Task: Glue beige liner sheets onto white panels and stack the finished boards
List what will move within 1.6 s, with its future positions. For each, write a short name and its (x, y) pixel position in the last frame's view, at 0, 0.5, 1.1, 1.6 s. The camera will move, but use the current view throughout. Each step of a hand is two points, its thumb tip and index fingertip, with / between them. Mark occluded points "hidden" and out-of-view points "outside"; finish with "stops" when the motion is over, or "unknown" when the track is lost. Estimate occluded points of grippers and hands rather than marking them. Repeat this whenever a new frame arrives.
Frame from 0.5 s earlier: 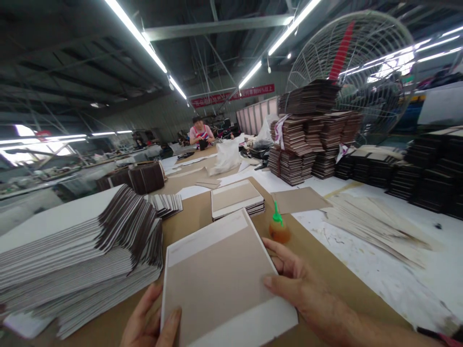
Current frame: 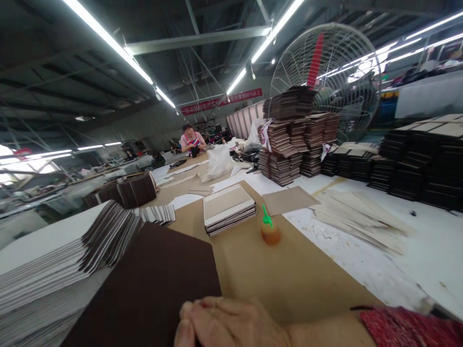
brown-backed board with beige liner: (156, 289) (185, 225) (202, 190) (224, 196)
right hand: outside/(181, 304) (237, 201)/(231, 189) (236, 170)/(236, 168) (242, 186)/(241, 183)

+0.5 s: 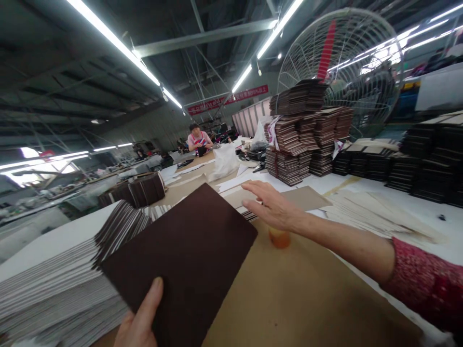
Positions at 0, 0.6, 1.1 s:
brown-backed board with beige liner: (191, 229) (208, 192) (230, 197)
right hand: (244, 204)/(238, 191) (242, 171)/(243, 169) (248, 187)/(248, 184)

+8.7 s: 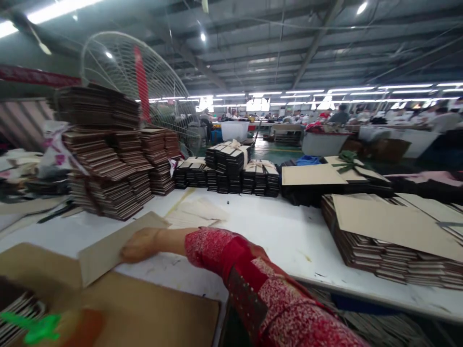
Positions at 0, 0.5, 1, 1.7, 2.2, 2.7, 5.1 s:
beige liner sheet: (116, 249) (88, 198) outside hidden hidden hidden hidden
right hand: (126, 259)/(137, 259) (122, 195)/(126, 197) outside unknown

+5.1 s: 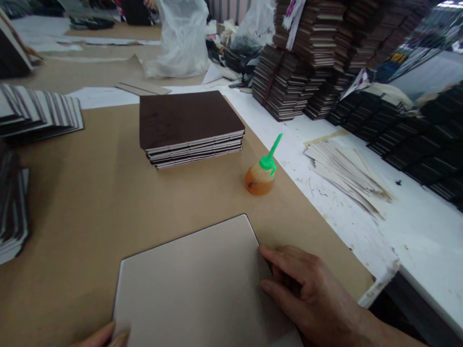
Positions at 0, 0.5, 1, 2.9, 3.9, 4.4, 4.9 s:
beige liner sheet: (194, 294) (196, 292) (196, 308) (199, 300) (204, 303) (205, 286) (208, 300)
white panel: (194, 308) (195, 307) (190, 330) (198, 336) outside (209, 336) outside
glue bottle with green nozzle: (260, 178) (260, 178) (260, 178) (260, 178) (260, 178) (261, 180) (250, 196)
right hand: (269, 283)/(270, 282) (266, 281)/(254, 262) (267, 279)/(256, 252) (265, 283)/(250, 267) (275, 298)/(251, 282) (263, 202)/(274, 170) (257, 228)/(251, 202)

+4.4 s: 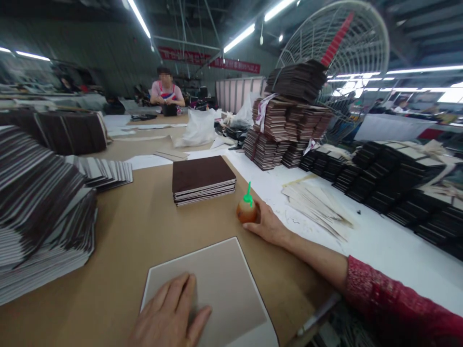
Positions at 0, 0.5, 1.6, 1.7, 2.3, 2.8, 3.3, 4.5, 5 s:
beige liner sheet: (205, 287) (207, 294) (204, 295) stops
white panel: (207, 301) (210, 309) (208, 311) (209, 310) (209, 309) (208, 310) stops
glue bottle with green nozzle: (247, 211) (234, 217) (194, 233) (190, 237) (180, 241) (167, 242) (167, 241) (152, 244) (165, 238)
left hand: (201, 302)/(194, 277) (200, 304)/(200, 281) (200, 308)/(196, 285) (200, 308)/(196, 287) (201, 309)/(195, 287) (201, 306)/(197, 287) (200, 305)/(197, 287) (201, 305)/(198, 283) (201, 307)/(198, 283)
right hand: (246, 224)/(254, 203) (235, 227)/(234, 217) (176, 247)/(187, 224) (173, 252)/(181, 229) (164, 257)/(168, 235) (156, 256)/(153, 239) (159, 256)/(156, 238) (147, 256)/(144, 238) (160, 247)/(155, 234)

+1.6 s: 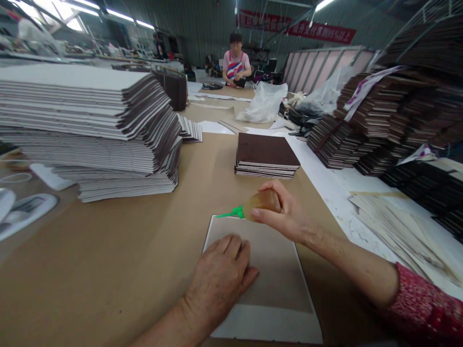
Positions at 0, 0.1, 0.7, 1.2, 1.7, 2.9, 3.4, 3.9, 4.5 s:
glue bottle with green nozzle: (262, 204) (258, 206) (247, 206) (239, 203) (239, 202) (229, 199) (239, 199) (268, 201) (303, 204)
right hand: (252, 210)/(260, 194) (248, 213)/(255, 196) (237, 214)/(242, 197) (235, 210)/(234, 195) (237, 211)/(236, 196) (229, 207)/(228, 192) (240, 205)/(237, 192) (267, 210)/(268, 197) (302, 213)/(303, 200)

